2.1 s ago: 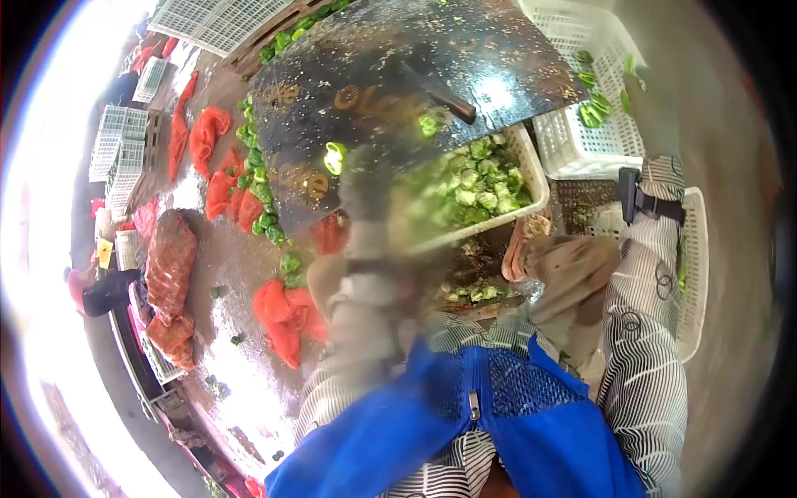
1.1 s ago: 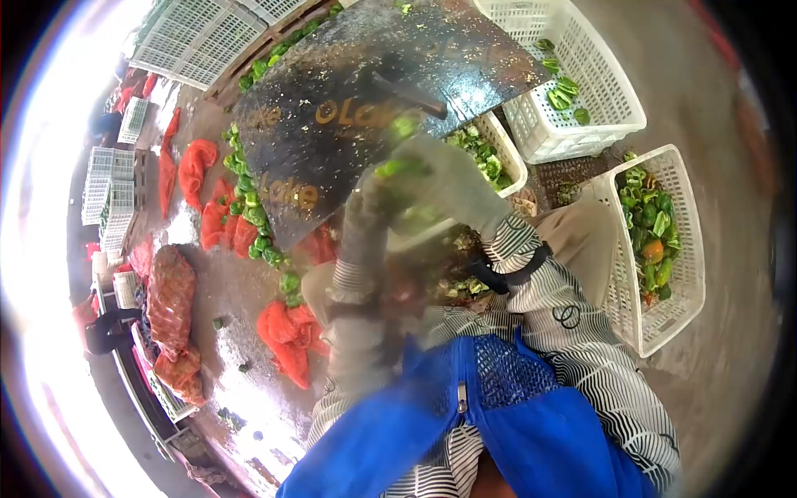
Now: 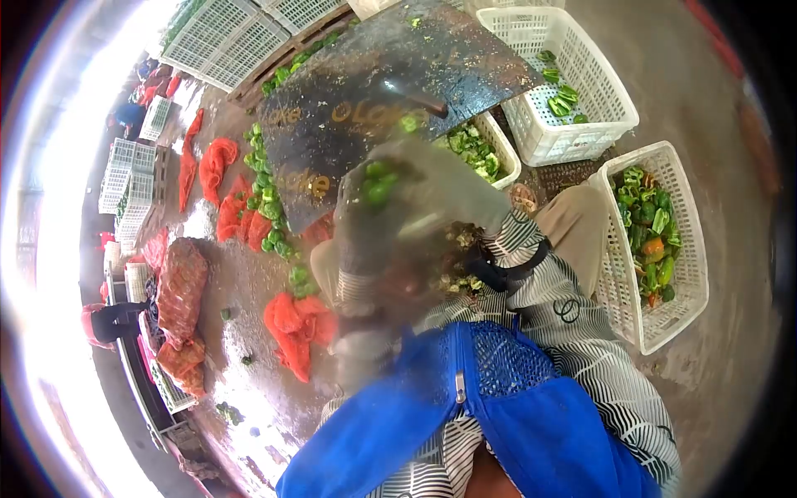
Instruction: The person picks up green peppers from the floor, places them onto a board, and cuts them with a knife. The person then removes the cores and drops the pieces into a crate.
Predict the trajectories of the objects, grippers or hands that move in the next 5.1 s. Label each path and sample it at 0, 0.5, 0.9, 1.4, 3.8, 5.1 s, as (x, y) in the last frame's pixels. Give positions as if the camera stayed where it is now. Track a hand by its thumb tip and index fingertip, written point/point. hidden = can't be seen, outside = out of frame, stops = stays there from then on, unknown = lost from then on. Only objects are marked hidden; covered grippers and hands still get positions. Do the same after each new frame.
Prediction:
cut green pepper: (377, 183) (384, 186) (391, 187) (385, 173) (530, 90) hidden
left hand: (411, 194)/(388, 160) (407, 198)/(377, 171) (377, 180)/(367, 160) (346, 172)/(342, 159) (327, 221)/(304, 191) (318, 284)/(312, 282)
right hand: (395, 195)/(379, 156) (389, 201)/(387, 163) (393, 203)/(394, 175) (399, 186)/(392, 164) (530, 109)/(527, 98) (361, 147)/(350, 140)

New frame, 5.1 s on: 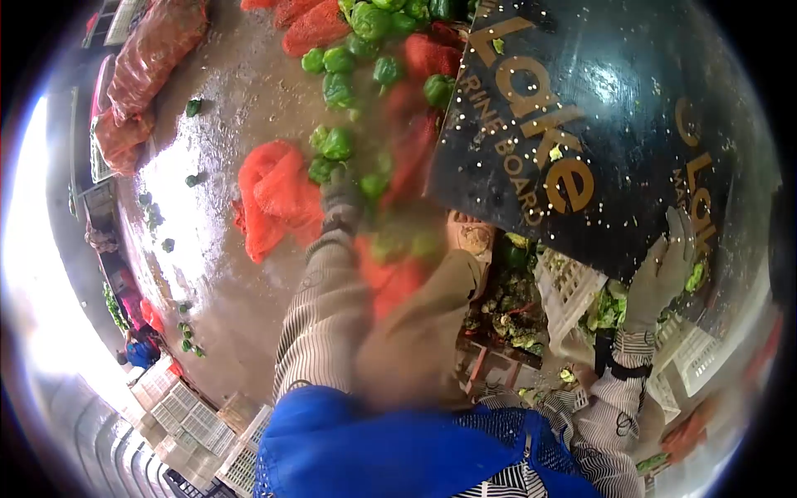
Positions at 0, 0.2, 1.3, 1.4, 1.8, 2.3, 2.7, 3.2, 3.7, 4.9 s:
green bell pepper: (325, 169) (326, 178) (668, 154) (669, 156) hidden hidden hidden hidden hidden hidden
lobed green bell pepper: (336, 143) (336, 143) (333, 158) (323, 144) (627, 165) hidden hidden hidden hidden (675, 80)
long green bell pepper: hidden hidden hidden hidden (357, 91) (634, 173) (630, 181) (611, 110) (611, 110) (656, 128)
green bell pepper: hidden hidden hidden hidden hidden (330, 174) (325, 148) (626, 189) (626, 187) (656, 192)
left hand: (354, 181)/(346, 168) (343, 183)/(321, 165) (365, 156)/(338, 141) (357, 137)/(335, 123) (389, 103)/(378, 60) (347, 169)/(325, 151) (351, 155)/(317, 130) (416, 153)/(414, 124) (377, 211)/(363, 200) (371, 31)/(364, 23)
right hand: (668, 238)/(674, 206) (669, 239)/(677, 208) (666, 151)/(676, 123) (661, 149)/(671, 122) (620, 141)/(631, 96) (647, 154)/(642, 129) (645, 168)/(649, 139) (621, 168)/(627, 112) (626, 167)/(623, 116) (656, 153)/(675, 94)

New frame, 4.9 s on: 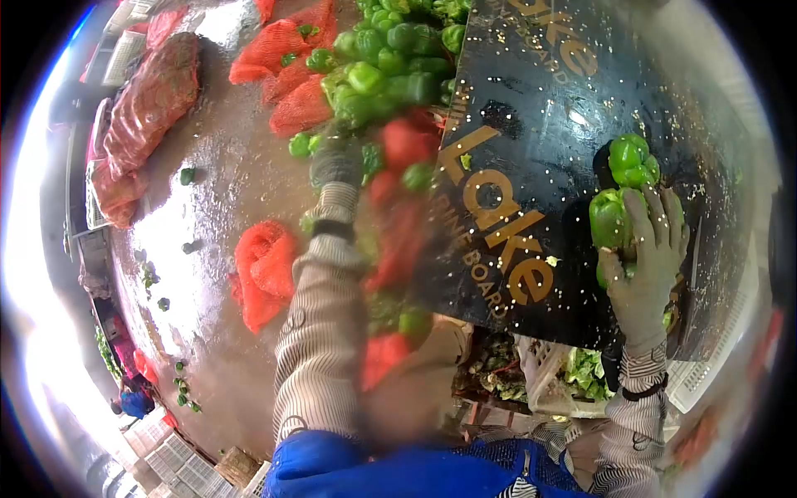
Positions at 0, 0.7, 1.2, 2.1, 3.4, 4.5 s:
knife with dark handle: hidden hidden hidden (724, 324) hidden (701, 418)
long green bell pepper: (610, 219) (609, 221) (630, 204) (668, 220) stops
green bell pepper: (613, 270) hidden hidden hidden (650, 311) (649, 300)
green bell pepper with stem: hidden (433, 165) (599, 244) (637, 263) (637, 274) (637, 274)
round green bell pepper: hidden hidden hidden (408, 324) (629, 328) (711, 240)
left hand: (352, 126)/(345, 116) (443, 192)/(416, 137) (395, 157)/(391, 131) (413, 324)/(394, 266) (633, 358)/(645, 321) (678, 337)/(683, 299)
right hand: (610, 244)/(630, 186) (605, 255)/(630, 192) (585, 257)/(616, 197) (682, 288)/(697, 253) (608, 391)/(615, 382) (660, 397)/(673, 376)

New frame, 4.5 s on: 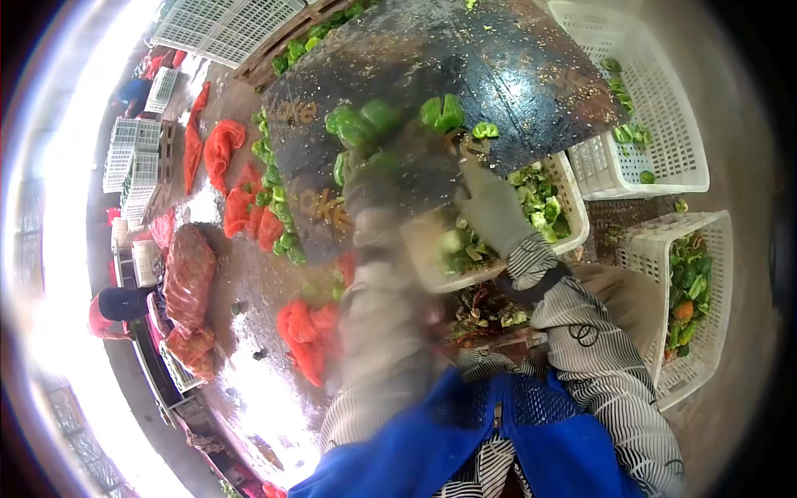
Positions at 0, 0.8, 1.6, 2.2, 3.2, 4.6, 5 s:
green bell pepper: (380, 118) (380, 118) (380, 118) (380, 118) (380, 118) (390, 201) (392, 204)
green bell pepper: (380, 166) (397, 167) (405, 124) stops
green bell pepper with stem: (342, 168) (342, 168) (325, 168) (399, 183) (445, 173) (442, 134) (442, 134)
left hand: (388, 159)/(373, 145) (386, 174)/(375, 161) (339, 147)/(325, 132) (394, 189)/(384, 173) (441, 177)/(430, 157) (409, 213)/(375, 175) (405, 228)/(383, 186)
right hand: (460, 193)/(464, 171) (423, 209)/(429, 189) (464, 207)/(472, 196) (413, 227)/(426, 210) (465, 234)/(463, 199) (418, 239)/(424, 221) (420, 245)/(421, 227)

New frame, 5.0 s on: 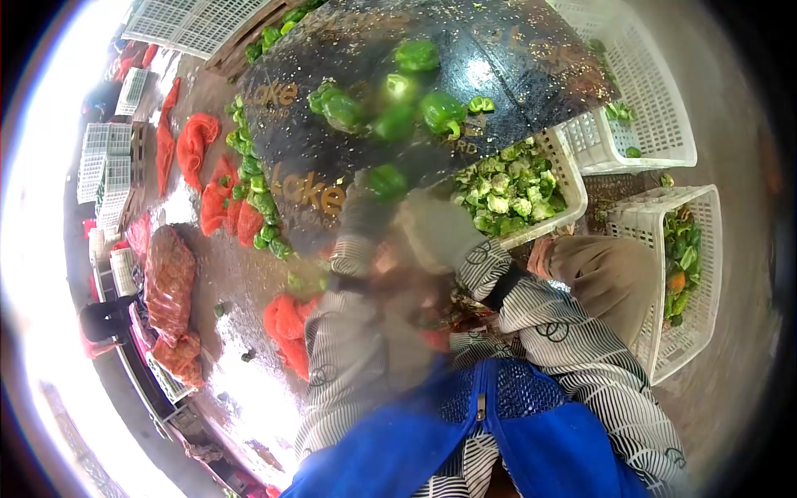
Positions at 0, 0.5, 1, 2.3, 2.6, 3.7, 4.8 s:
knife with dark handle: hidden hidden hidden hidden hidden (491, 112) (519, 79)
green bell pepper: (386, 182) (419, 138) (435, 120) stops
lobed green bell pepper: (323, 98) (323, 98) (323, 98) (331, 94) (340, 125) (369, 170) (496, 258)
long green bell pepper: (344, 112) (344, 112) (360, 122) (391, 122) stops
left hand: (402, 206)/(375, 164) (431, 154)/(402, 109) (377, 134)/(343, 101) (350, 86)/(325, 69) (344, 125)/(330, 106) (378, 183)/(352, 155) (516, 399)/(584, 285)
right hand: (420, 223)/(420, 204) (457, 199)/(456, 176) (435, 172)/(440, 153) (453, 204)/(453, 173) (426, 195)/(424, 169) (493, 144)/(492, 114) (616, 317)/(672, 277)

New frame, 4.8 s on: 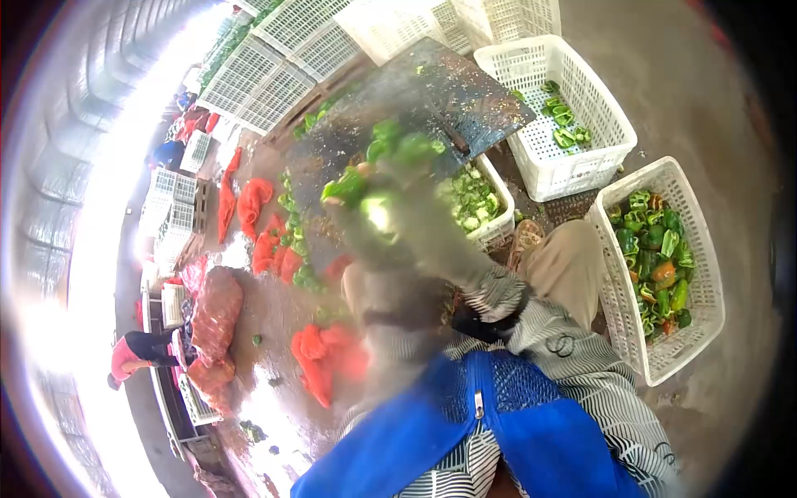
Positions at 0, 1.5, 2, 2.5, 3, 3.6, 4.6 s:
left hand: (321, 206)/(353, 174) (385, 171)/(394, 170) (390, 165)/(403, 164) (393, 166)/(380, 158) (400, 186)/(387, 170) (396, 169)/(380, 148) (398, 176)/(398, 164)
right hand: (392, 193)/(383, 154) (398, 204)/(399, 190) (396, 214)/(402, 207) (401, 203)/(406, 198) (408, 197)/(411, 185) (421, 128)/(430, 117) (409, 179)/(406, 160)

